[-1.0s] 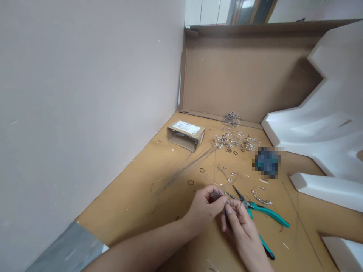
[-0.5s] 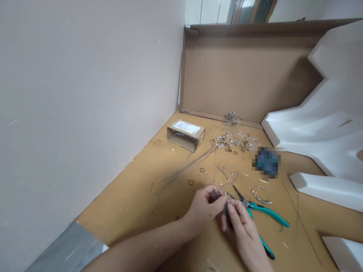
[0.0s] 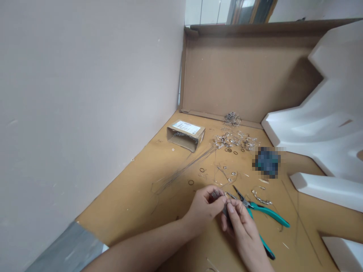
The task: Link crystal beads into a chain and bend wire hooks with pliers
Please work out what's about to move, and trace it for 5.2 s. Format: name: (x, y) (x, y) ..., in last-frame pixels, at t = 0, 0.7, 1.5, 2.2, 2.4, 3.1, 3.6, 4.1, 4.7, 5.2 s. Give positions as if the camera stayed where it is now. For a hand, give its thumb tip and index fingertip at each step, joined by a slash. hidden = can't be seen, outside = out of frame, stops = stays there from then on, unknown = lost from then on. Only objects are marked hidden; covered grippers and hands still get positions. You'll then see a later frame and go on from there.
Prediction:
dark metal hair comb: (221, 201) (221, 201) (220, 207) (220, 218) (222, 217) (210, 203) (201, 192) (200, 192) (189, 176) (191, 179)
left hand: (229, 198)/(226, 202) (228, 199)/(222, 203) (232, 201)/(226, 201) (235, 210)/(231, 213) (234, 213)/(230, 216) (215, 183)/(217, 198) (211, 177)/(211, 185) (210, 176)/(212, 183) (199, 163)/(197, 174) (199, 164)/(201, 170)
right hand: (227, 205)/(225, 217) (227, 205)/(224, 215) (225, 206)/(221, 214) (223, 209)/(224, 234) (223, 210)/(225, 231) (218, 208)/(211, 207) (240, 173)/(241, 168) (236, 183)/(235, 184) (213, 202)/(212, 209) (216, 190)/(215, 192)

